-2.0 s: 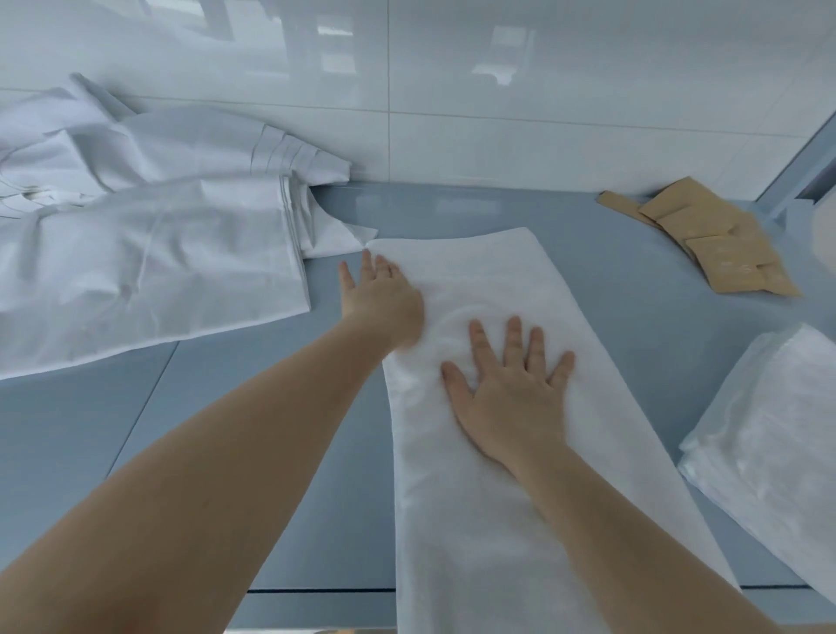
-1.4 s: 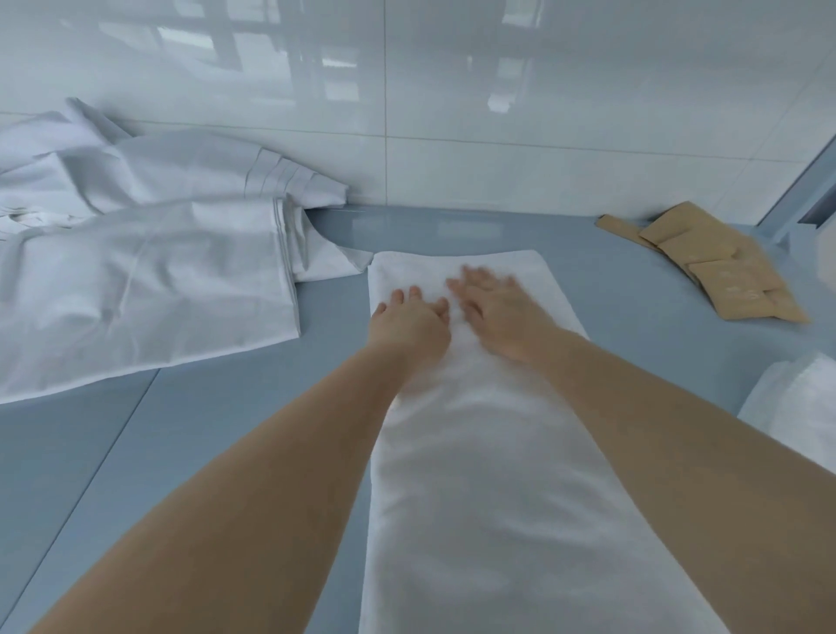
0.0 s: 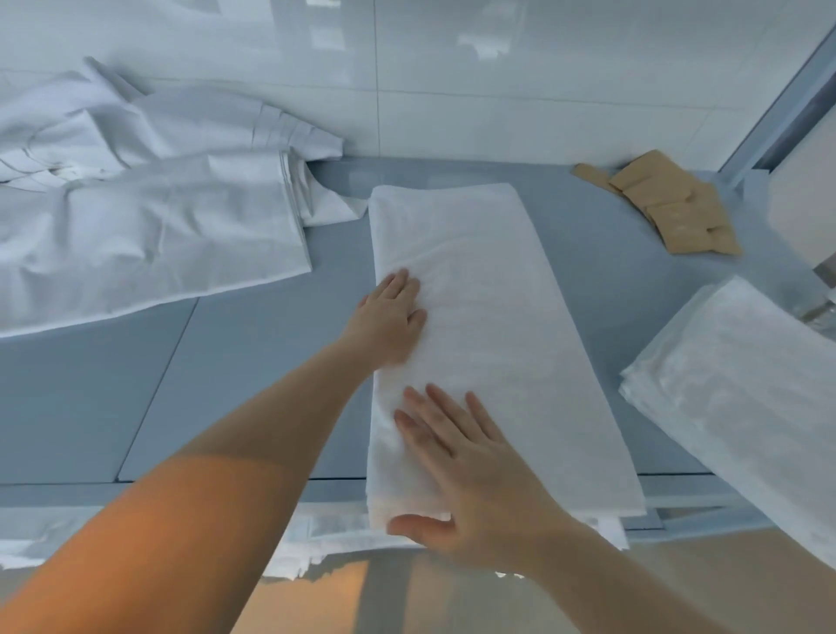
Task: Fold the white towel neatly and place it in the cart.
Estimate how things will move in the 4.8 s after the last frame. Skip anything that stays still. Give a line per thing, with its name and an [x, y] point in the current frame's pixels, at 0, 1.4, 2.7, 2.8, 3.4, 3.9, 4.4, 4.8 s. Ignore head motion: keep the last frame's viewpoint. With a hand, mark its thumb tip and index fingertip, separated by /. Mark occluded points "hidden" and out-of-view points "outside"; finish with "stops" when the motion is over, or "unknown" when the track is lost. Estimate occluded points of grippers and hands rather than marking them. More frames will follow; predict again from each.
white towel: [477, 327] [466, 332] [471, 341] [468, 347] [482, 328] [484, 320] [485, 331] [468, 333]
left hand: [417, 307]/[412, 276] [399, 399]/[412, 365] [444, 311]/[428, 288] [451, 313]/[428, 276] [451, 297]/[415, 254] [456, 295]/[422, 253] [454, 294]/[429, 258] [442, 293]/[434, 270]
right hand: [397, 504]/[401, 413] [497, 408]/[503, 361] [488, 321]/[466, 294] [470, 311]/[445, 284] [398, 239]/[381, 222] [379, 232]/[366, 225] [464, 267]/[457, 241] [453, 345]/[457, 306]

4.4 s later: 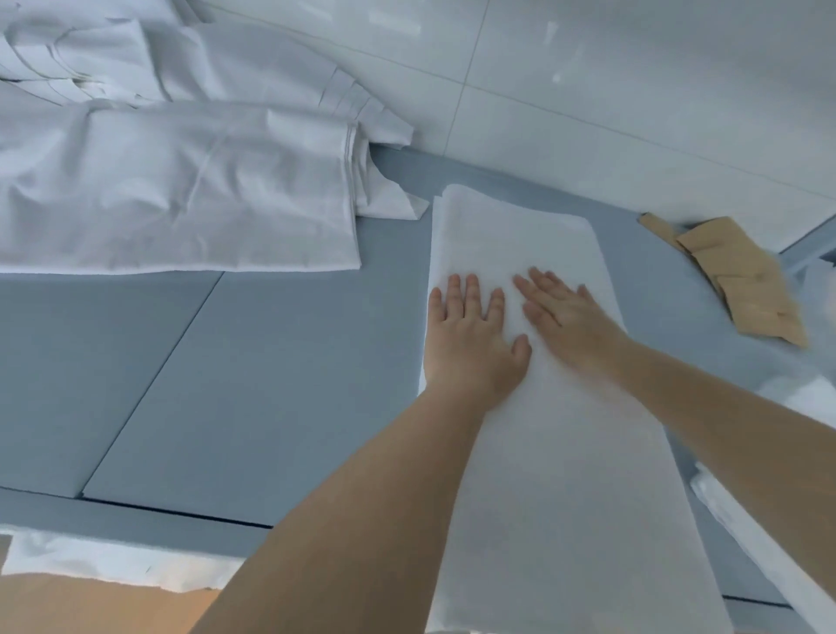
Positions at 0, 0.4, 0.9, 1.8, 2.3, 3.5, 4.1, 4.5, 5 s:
white towel: [542, 379] [531, 381] [540, 362] [536, 367] [488, 370] [470, 361] [474, 366] [503, 359] [527, 362]
left hand: [520, 331]/[495, 282] [510, 328]/[500, 299] [497, 433]/[499, 374] [456, 433]/[460, 380] [493, 402]/[458, 335] [503, 412]/[465, 329] [509, 402]/[461, 329] [479, 414]/[476, 357] [459, 501]/[469, 421]
right hand: [530, 301]/[524, 269] [519, 395]/[524, 347] [532, 455]/[547, 400] [531, 516]/[564, 451] [551, 399]/[552, 349] [536, 252]/[545, 229] [547, 331]/[548, 294] [555, 399]/[555, 355] [584, 548]/[564, 477]

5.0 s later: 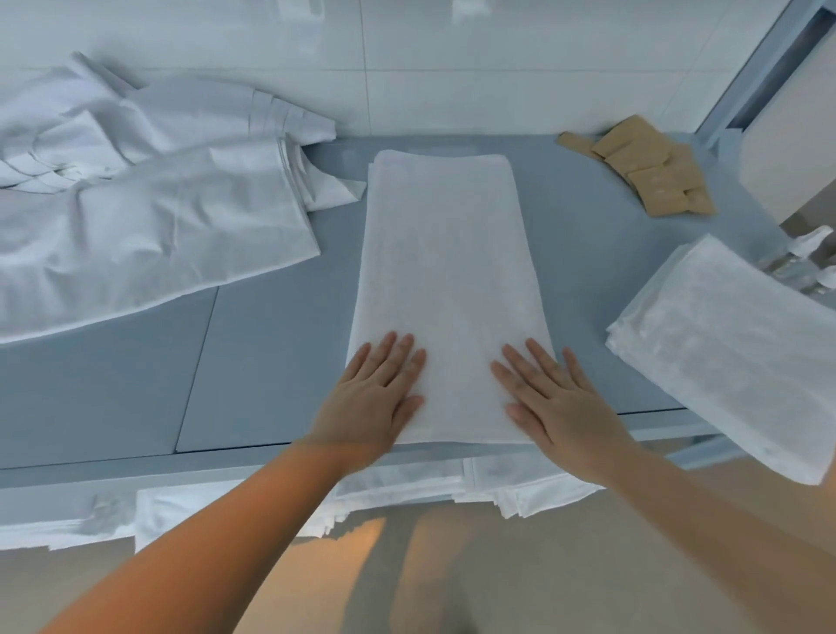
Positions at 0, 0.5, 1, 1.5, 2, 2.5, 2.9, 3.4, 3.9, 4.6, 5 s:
white towel: [448, 288] [454, 304] [472, 364] [596, 498] [464, 389] [447, 377] [448, 374] [444, 325] [446, 326] [450, 328] [459, 366]
left hand: [419, 392]/[419, 340] [343, 461]/[419, 412] [367, 520]/[406, 490] [345, 468]/[326, 442] [372, 299]/[351, 312] [359, 295]/[345, 302] [437, 346]/[423, 307] [427, 292]/[415, 259] [445, 342]/[437, 303] [419, 344]/[392, 301] [418, 379]/[401, 341]
right hand: [513, 401]/[500, 362] [565, 453]/[525, 398] [655, 506]/[626, 476] [819, 428]/outside [543, 283]/[570, 301] [499, 280]/[515, 287] [450, 341]/[450, 300] [457, 292]/[455, 261] [453, 338]/[450, 298] [488, 321]/[520, 280] [515, 369]/[532, 329]

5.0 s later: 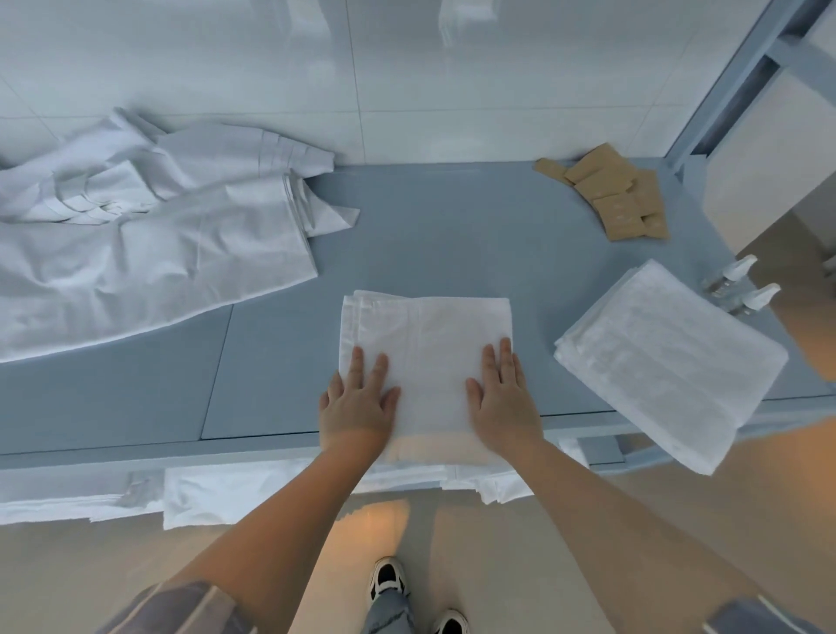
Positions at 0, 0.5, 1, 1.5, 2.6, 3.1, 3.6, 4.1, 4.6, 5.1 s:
white towel: [427, 374] [435, 405] [444, 413] [509, 349] [682, 361] [660, 365] [656, 376] [760, 436] outside outside
left hand: [392, 385]/[380, 353] [398, 415]/[387, 376] [399, 420]/[390, 391] [441, 333]/[460, 313] [608, 340]/[627, 321] [607, 342]/[607, 298] [616, 356]/[621, 310] [707, 409]/[743, 357] outside outside
right hand: [472, 377]/[489, 344] [482, 409]/[499, 377] [491, 420]/[505, 384] [571, 365]/[585, 325] [718, 393]/[774, 372] [716, 388]/[797, 382] [713, 407]/[772, 381] [833, 485]/outside outside outside

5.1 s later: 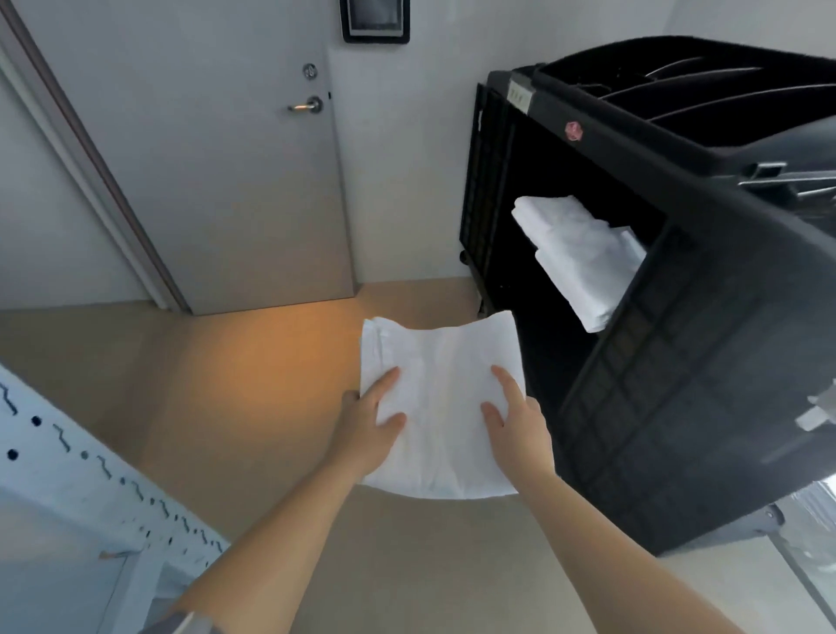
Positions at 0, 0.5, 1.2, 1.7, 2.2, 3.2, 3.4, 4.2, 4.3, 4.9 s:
white towel: [441, 409] [430, 308] [445, 239] [472, 220] [480, 209] [513, 171] [533, 176] [545, 202] [544, 201] [553, 217]
left hand: [401, 407]/[394, 364] [403, 311]/[404, 282] [431, 238]/[441, 220] [461, 220]/[474, 208] [474, 210]/[489, 201] [508, 172]/[523, 161] [525, 172]/[539, 161] [539, 185]/[548, 186] [548, 181]/[558, 183] [567, 198]/[581, 194]
right hand: [487, 398]/[495, 363] [463, 307]/[473, 285] [467, 245]/[482, 235] [489, 230]/[505, 224] [492, 223]/[509, 222] [523, 180]/[540, 176] [547, 181]/[564, 175] [563, 211]/[579, 210] [565, 200]/[580, 196] [567, 201]/[588, 201]

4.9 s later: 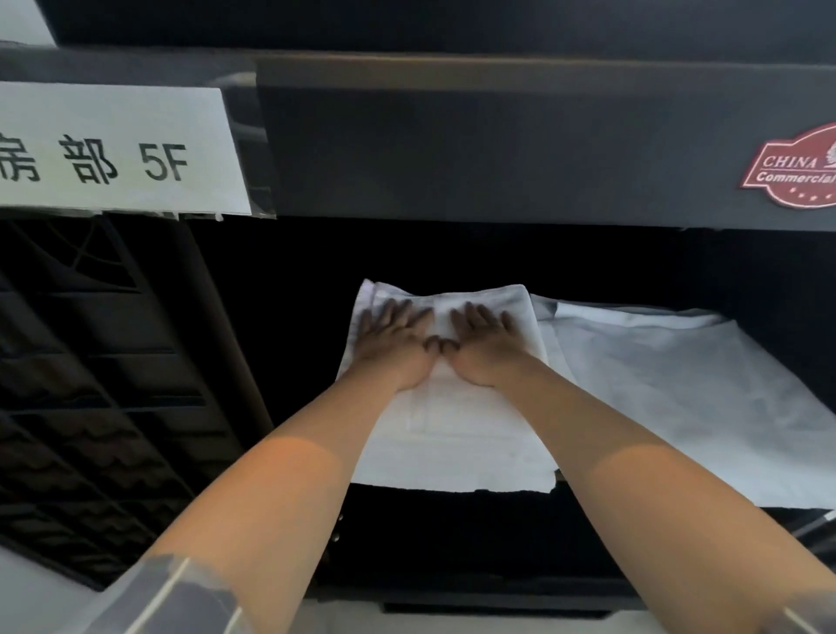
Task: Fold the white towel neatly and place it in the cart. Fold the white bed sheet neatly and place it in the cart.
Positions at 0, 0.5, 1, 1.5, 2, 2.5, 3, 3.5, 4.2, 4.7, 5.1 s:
white towel: [447, 387] [446, 384] [448, 381] [449, 375] [448, 372] [448, 370] [448, 370] hidden hidden hidden hidden
left hand: [440, 333]/[427, 304] [434, 374]/[431, 325] [388, 357]/[377, 326] [399, 392]/[389, 358] [362, 431]/[348, 405] [467, 532]/[453, 499] outside unknown
right hand: [441, 337]/[455, 306] [443, 365]/[439, 322] [488, 360]/[496, 326] [500, 402]/[508, 372] [550, 427]/[553, 397] [686, 553]/[667, 594] outside unknown

